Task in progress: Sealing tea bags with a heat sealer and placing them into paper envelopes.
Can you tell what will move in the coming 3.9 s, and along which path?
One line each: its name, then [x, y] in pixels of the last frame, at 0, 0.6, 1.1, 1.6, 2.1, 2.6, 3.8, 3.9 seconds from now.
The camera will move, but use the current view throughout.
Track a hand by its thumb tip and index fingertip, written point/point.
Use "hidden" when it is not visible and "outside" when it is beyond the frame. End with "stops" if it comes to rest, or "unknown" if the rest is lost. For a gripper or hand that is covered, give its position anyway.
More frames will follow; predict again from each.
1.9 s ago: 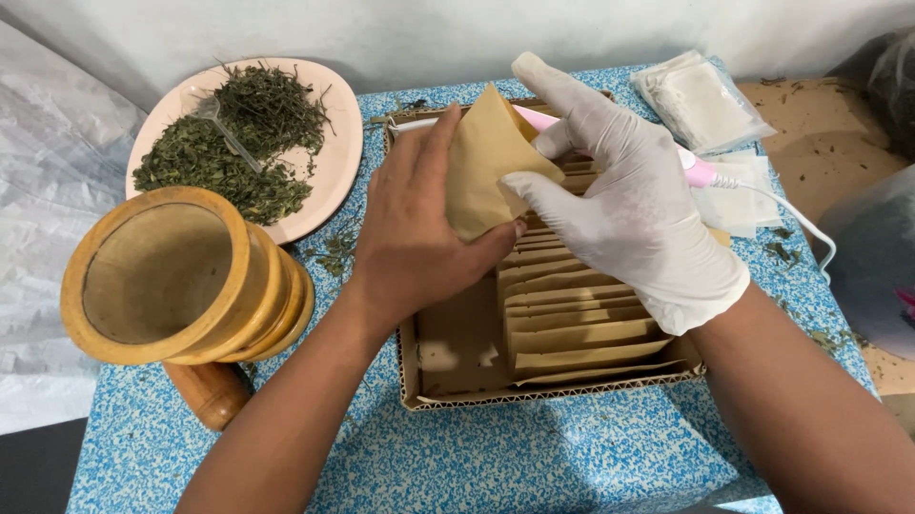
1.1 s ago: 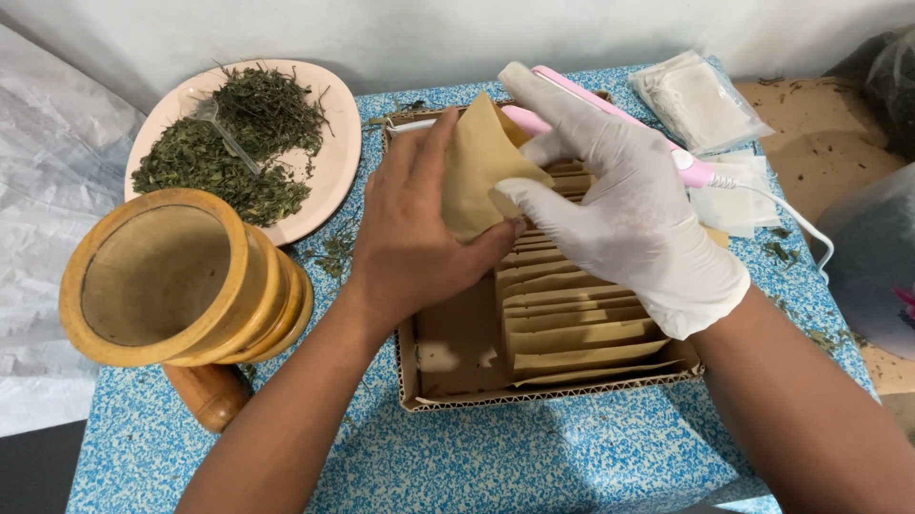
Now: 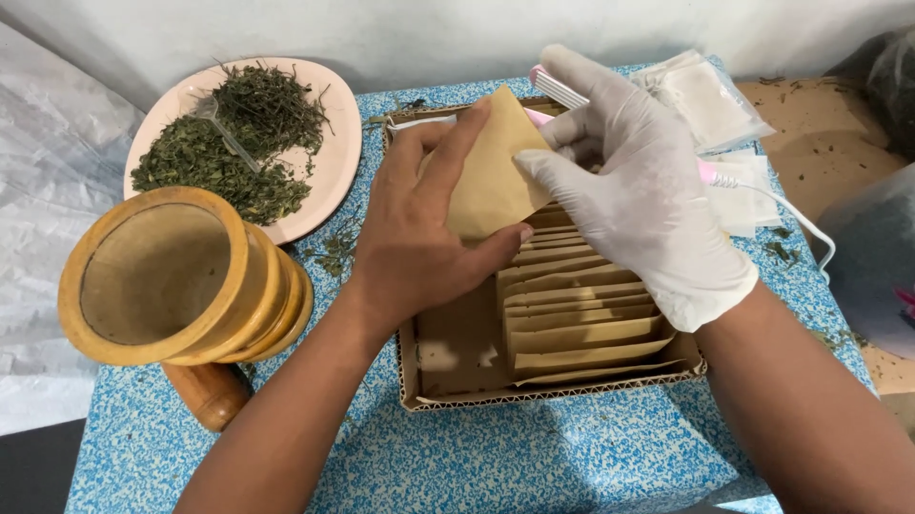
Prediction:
brown paper envelope: [495, 164] [496, 154] [489, 150] [500, 153] [507, 153] stops
left hand: [522, 228]/[478, 107] [509, 224]/[450, 102] [508, 222]/[438, 97] [506, 226]/[455, 100] [509, 224]/[461, 100] [511, 216]/[467, 105] stops
right hand: [526, 154]/[549, 57] [541, 141]/[566, 36] [538, 146]/[553, 44] [515, 182]/[537, 51] [524, 181]/[556, 38] [514, 195]/[559, 32] [522, 174]/[541, 47] [518, 179]/[541, 39]

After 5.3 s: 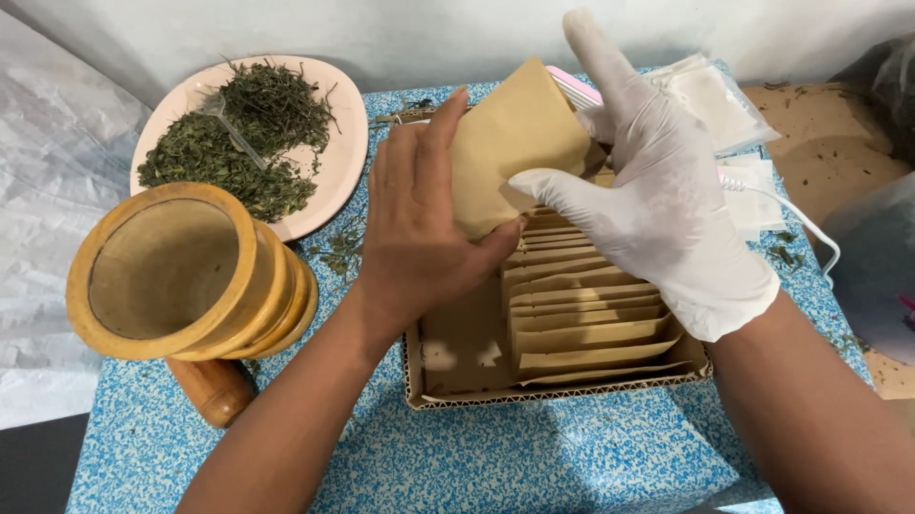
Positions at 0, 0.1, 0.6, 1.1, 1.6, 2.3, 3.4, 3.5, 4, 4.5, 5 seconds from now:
brown paper envelope: [515, 143] [517, 141] [513, 138] [512, 141] [519, 140] [524, 139] [508, 151] [506, 157] [497, 158] [496, 163] [498, 167]
pink heat sealer: [586, 100] [586, 100] [586, 100] [586, 100] [586, 100] [586, 100] [586, 100] [586, 100] [586, 100] [586, 100] [604, 137]
left hand: [520, 216]/[456, 99] [523, 219]/[457, 98] [511, 216]/[451, 99] [510, 213]/[451, 100] [519, 210]/[457, 103] [531, 210]/[466, 98] [534, 229]/[463, 126] [532, 228]/[470, 120] [537, 225]/[456, 125] [543, 227]/[455, 119] [542, 230]/[456, 116]
right hand: [521, 188]/[579, 20] [525, 178]/[581, 23] [528, 161]/[584, 11] [537, 164]/[580, 27] [527, 167]/[580, 27] [530, 166]/[582, 26] [532, 169]/[552, 40] [525, 179]/[540, 56] [530, 166]/[553, 51] [559, 137]/[570, 33] [566, 144]/[591, 98]

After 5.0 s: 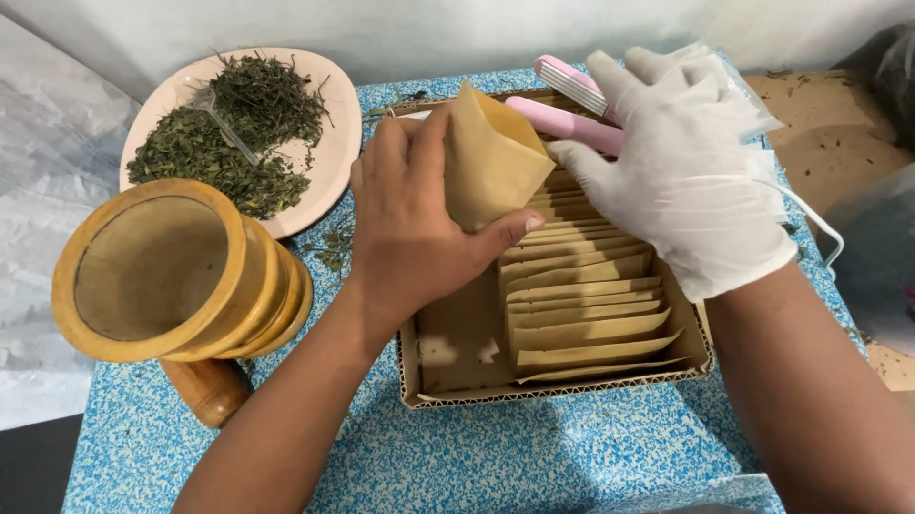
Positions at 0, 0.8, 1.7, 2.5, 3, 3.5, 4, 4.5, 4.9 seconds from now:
brown paper envelope: [495, 160] [475, 164] [467, 177] [482, 198] [485, 201] [487, 203] [475, 208] [482, 202] [486, 198]
pink heat sealer: [603, 128] [568, 133] [541, 153] [534, 158] [534, 157] [534, 161] [522, 161] [515, 156] [512, 156]
left hand: [540, 225]/[451, 108] [534, 208]/[430, 116] [523, 205]/[442, 112] [476, 166]/[468, 128] [480, 170]/[473, 137] [480, 174]/[473, 132] [469, 171]/[462, 134] [467, 165]/[469, 150] [479, 174]/[480, 137]
right hand: [565, 136]/[589, 88] [537, 148]/[564, 164] [511, 171]/[515, 124] [509, 182]/[509, 124] [507, 183]/[508, 126] [511, 181]/[512, 131] [499, 183]/[504, 134] [505, 161]/[548, 197] [519, 146]/[569, 205]

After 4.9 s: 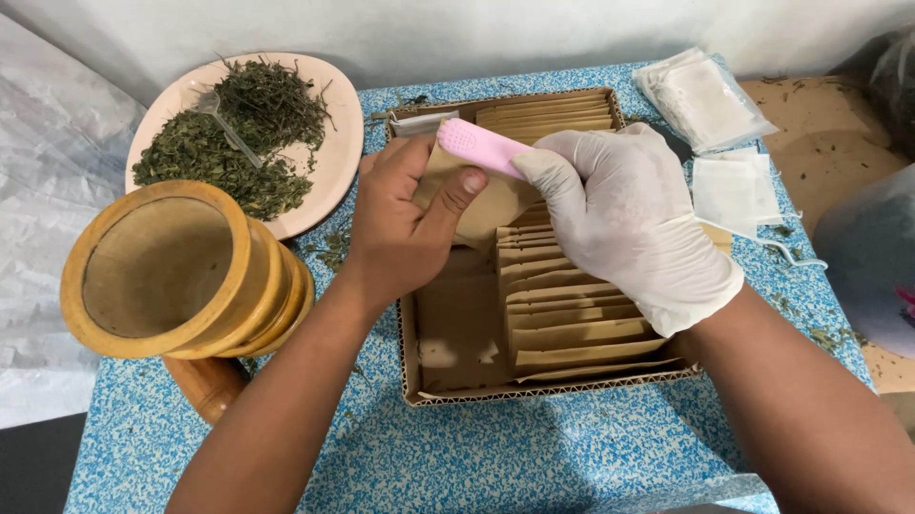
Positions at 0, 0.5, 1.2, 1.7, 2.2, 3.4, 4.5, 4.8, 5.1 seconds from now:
brown paper envelope: [486, 198] [464, 196] [466, 184] [475, 197] [466, 191] [467, 188] [482, 203] stops
left hand: [479, 175]/[480, 139] [501, 196]/[481, 164] [499, 185]/[480, 160] [493, 181]/[495, 174] [500, 189]/[473, 159] [498, 188]/[484, 168] [492, 182]/[487, 164] [490, 181]/[481, 155] [495, 187]/[461, 114]
right hand: [518, 148]/[568, 205] [510, 165]/[526, 206] [508, 153]/[552, 201] [510, 157]/[539, 208] [508, 158]/[536, 204] [514, 153]/[555, 204] [511, 157]/[549, 206] [510, 161]/[523, 203] [507, 161]/[539, 210]

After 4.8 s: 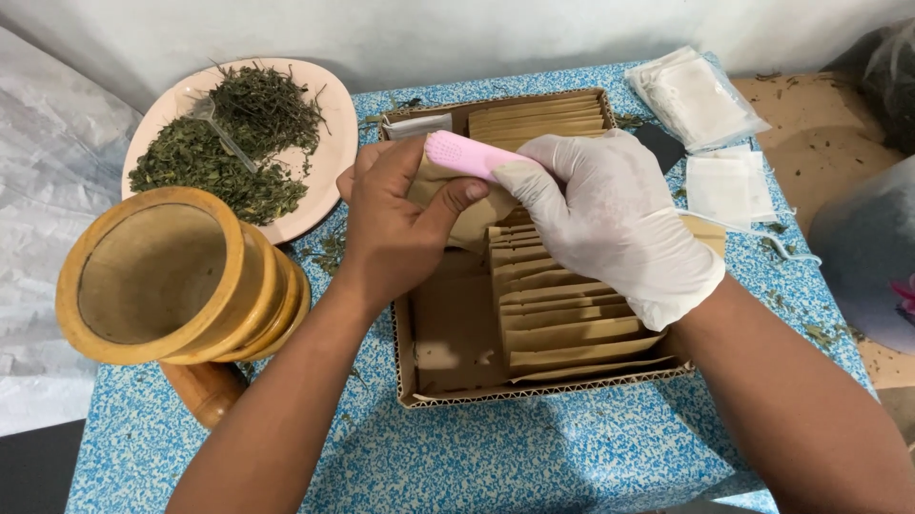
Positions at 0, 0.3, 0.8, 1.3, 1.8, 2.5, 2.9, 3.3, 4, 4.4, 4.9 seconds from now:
brown paper envelope: [475, 207] [475, 208] [478, 209] [473, 206] [474, 202] [468, 198] [466, 199] [461, 187] stops
left hand: [480, 182]/[471, 156] [484, 188]/[449, 116] [481, 187]/[466, 155] [482, 188]/[458, 137] [457, 173]/[454, 140] [490, 199]/[478, 172] stops
right hand: [499, 162]/[513, 204] [496, 162]/[529, 210] [492, 164]/[547, 212] [498, 159]/[551, 208] [504, 163]/[544, 209] [494, 165]/[536, 212] [494, 164]/[539, 213] [504, 158]/[545, 205] [502, 161]/[541, 204] [503, 161]/[546, 206] [501, 162]/[549, 206]

